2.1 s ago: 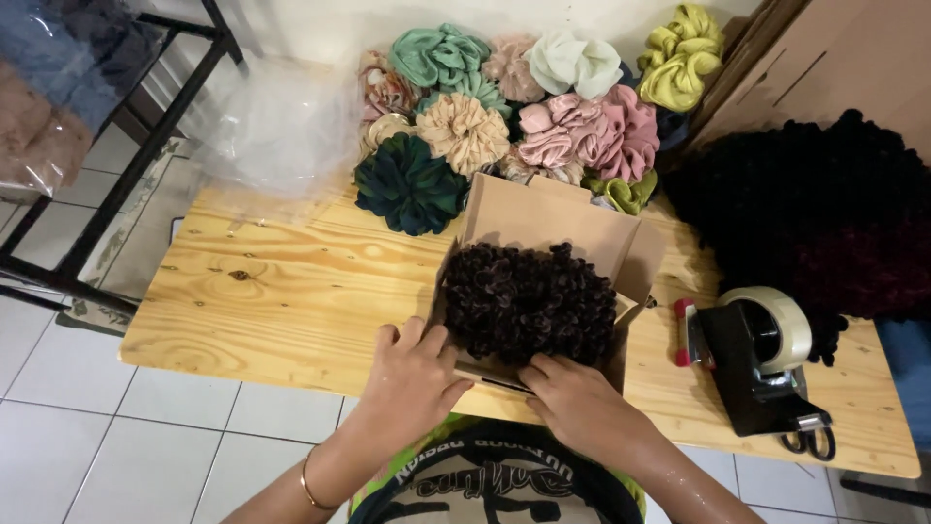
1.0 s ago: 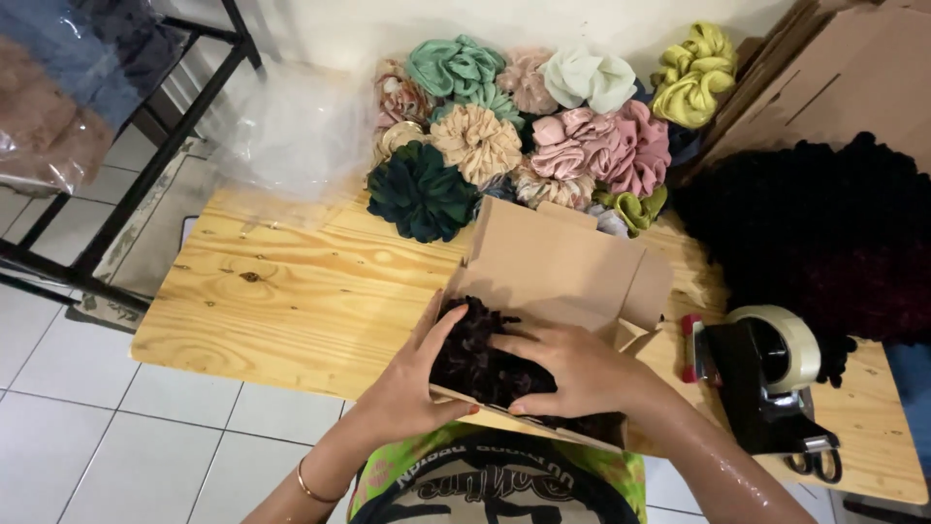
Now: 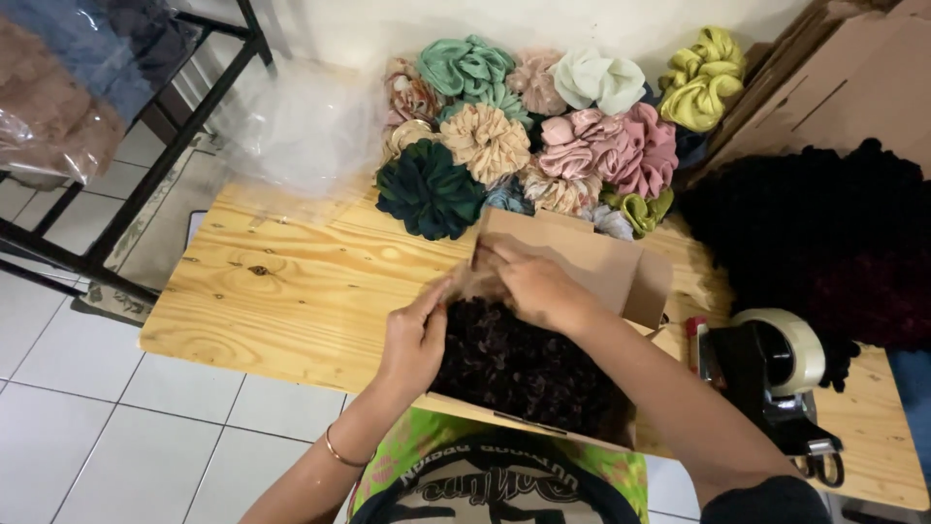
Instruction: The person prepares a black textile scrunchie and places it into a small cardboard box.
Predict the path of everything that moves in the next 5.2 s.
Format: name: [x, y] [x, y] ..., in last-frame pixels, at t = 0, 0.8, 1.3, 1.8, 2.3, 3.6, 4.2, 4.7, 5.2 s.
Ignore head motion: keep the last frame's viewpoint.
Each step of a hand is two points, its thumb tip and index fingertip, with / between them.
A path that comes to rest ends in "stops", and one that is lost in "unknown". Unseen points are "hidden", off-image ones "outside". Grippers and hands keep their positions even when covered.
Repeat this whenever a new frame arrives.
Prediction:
small brown cardboard box: [541, 338] [535, 337] [543, 346] [544, 349] [544, 354] [548, 364] [553, 372] [545, 374] [543, 383]
black ruffled scrunchie: [524, 365] [517, 370] [517, 377] [523, 388] [520, 392] [519, 401] [539, 407] [520, 409] [535, 430]
left hand: [439, 312]/[456, 284] [445, 314]/[462, 302] [449, 313]/[470, 309] [477, 317]/[493, 314] [484, 327]/[496, 301] [499, 425]/[485, 404] [533, 453]/[507, 425] [502, 479]/[510, 423] [498, 488]/[548, 393]
right hand: [490, 289]/[468, 249] [680, 348]/[671, 330] [656, 361]/[684, 325] [633, 345]/[635, 312] [629, 368]/[621, 321] [533, 437]/[519, 352] [551, 439]/[531, 347] [533, 455]/[521, 361] [577, 456]/[567, 375]

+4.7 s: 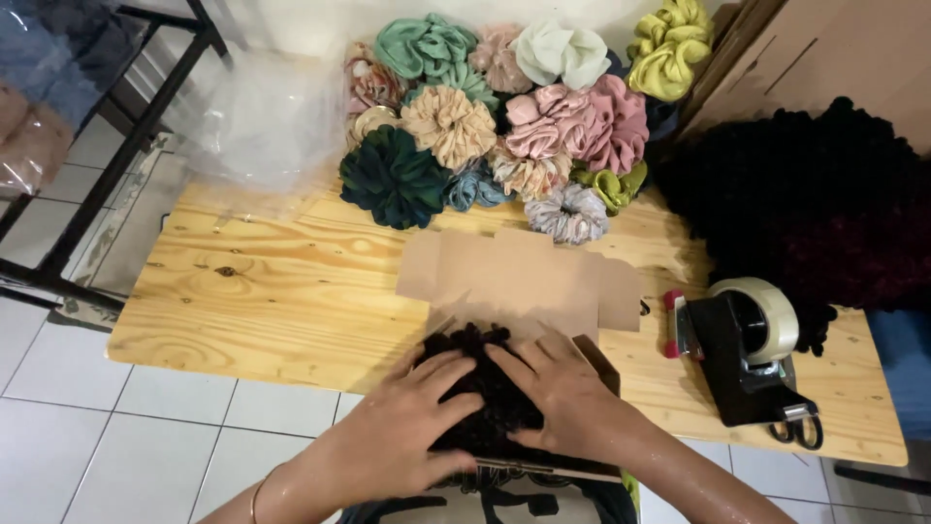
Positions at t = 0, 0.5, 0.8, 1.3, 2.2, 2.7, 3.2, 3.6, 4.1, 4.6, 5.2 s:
small brown cardboard box: [512, 357] [510, 366] [514, 358] [514, 329] [510, 325] [510, 326] [508, 363] [531, 361] [524, 342] [522, 353] [522, 375]
black ruffled scrunchie: [495, 393] [510, 413] [516, 400] [526, 366] [513, 363] [509, 365] [500, 408] [512, 393] [509, 387] [507, 390] [522, 382]
left hand: [469, 464]/[476, 409] [470, 473]/[513, 375] [478, 466]/[503, 371] [493, 426]/[505, 348] [435, 371]/[440, 372] [431, 312]/[411, 271] [414, 291]/[385, 245] [427, 278]/[425, 266] [466, 271]/[459, 245] [456, 322]/[452, 299] [465, 356]/[446, 324]
right hand: [507, 437]/[489, 345] [547, 436]/[534, 357] [626, 423]/[672, 342] [565, 422]/[568, 323] [559, 416]/[542, 335] [558, 420]/[543, 338] [560, 471]/[542, 385] [563, 462]/[560, 377] [562, 450]/[554, 364] [557, 456]/[555, 364] [566, 430]/[608, 373]

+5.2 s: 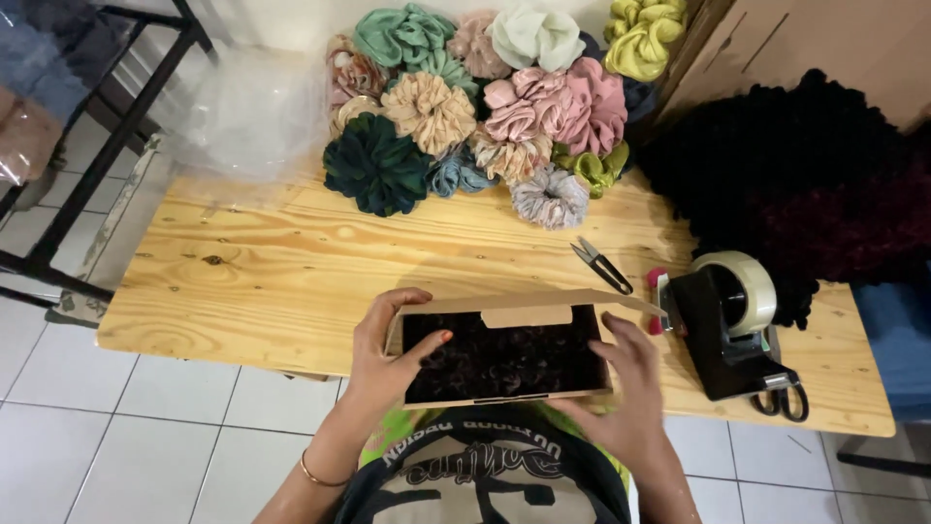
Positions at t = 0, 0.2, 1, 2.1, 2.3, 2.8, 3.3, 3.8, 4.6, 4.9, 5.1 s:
left hand: [446, 332]/[426, 300] [445, 332]/[426, 302] [428, 321]/[419, 295] [415, 329]/[427, 283] [426, 343]/[428, 275] [421, 352]/[421, 292] [418, 348]/[422, 297] [417, 337]/[419, 288] [430, 357]/[421, 297] [415, 348]/[421, 290] [414, 358]/[426, 301]
right hand: [549, 404]/[589, 347] [593, 396]/[668, 328] [617, 308]/[627, 314] [602, 326]/[613, 291] [592, 326]/[611, 295] [586, 325]/[613, 306] [588, 319]/[615, 296] [585, 319]/[613, 301] [599, 323]/[615, 286] stops

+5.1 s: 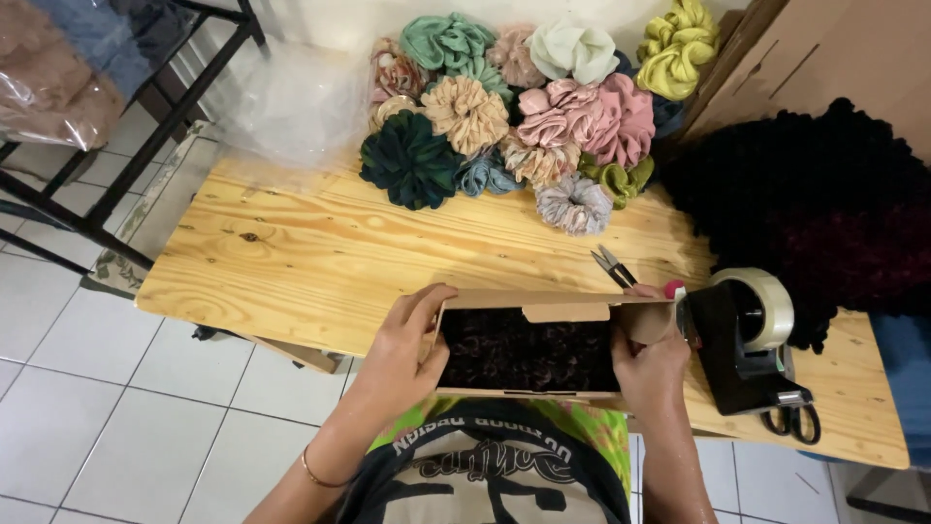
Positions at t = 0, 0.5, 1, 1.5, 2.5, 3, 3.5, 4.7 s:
small brown cardboard box: [527, 344] [529, 346] [527, 303] [521, 300] [525, 298] [530, 294] [534, 299] [528, 309]
left hand: [437, 341]/[453, 286] [464, 418]/[458, 342] [474, 330]/[460, 276] [478, 331]/[462, 274] [497, 335]/[455, 260] [495, 327]/[472, 273] [496, 329]/[481, 287] [463, 276]/[434, 225]
right hand: [617, 325]/[636, 290] [598, 383]/[607, 310] [566, 356]/[563, 281] [522, 349]/[513, 286] [524, 340]/[518, 284] [517, 346]/[509, 282] [525, 362]/[548, 308] [569, 374]/[591, 303]

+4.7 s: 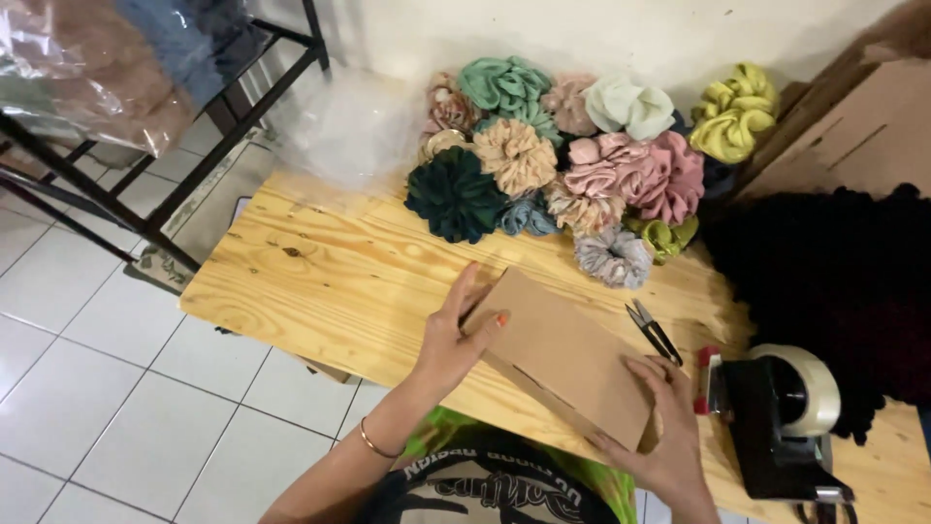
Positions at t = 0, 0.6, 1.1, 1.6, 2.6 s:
small brown cardboard box: [559, 360] [497, 337] [447, 325] [273, 241] [270, 218]
left hand: [497, 318]/[473, 263] [457, 326]/[432, 272] [401, 310]/[372, 263] [216, 266]/[189, 233] [271, 239]/[260, 209]
right hand: [592, 431]/[624, 361] [524, 409]/[527, 341] [489, 406]/[495, 328] [330, 302]/[324, 236] [297, 267]/[290, 193]

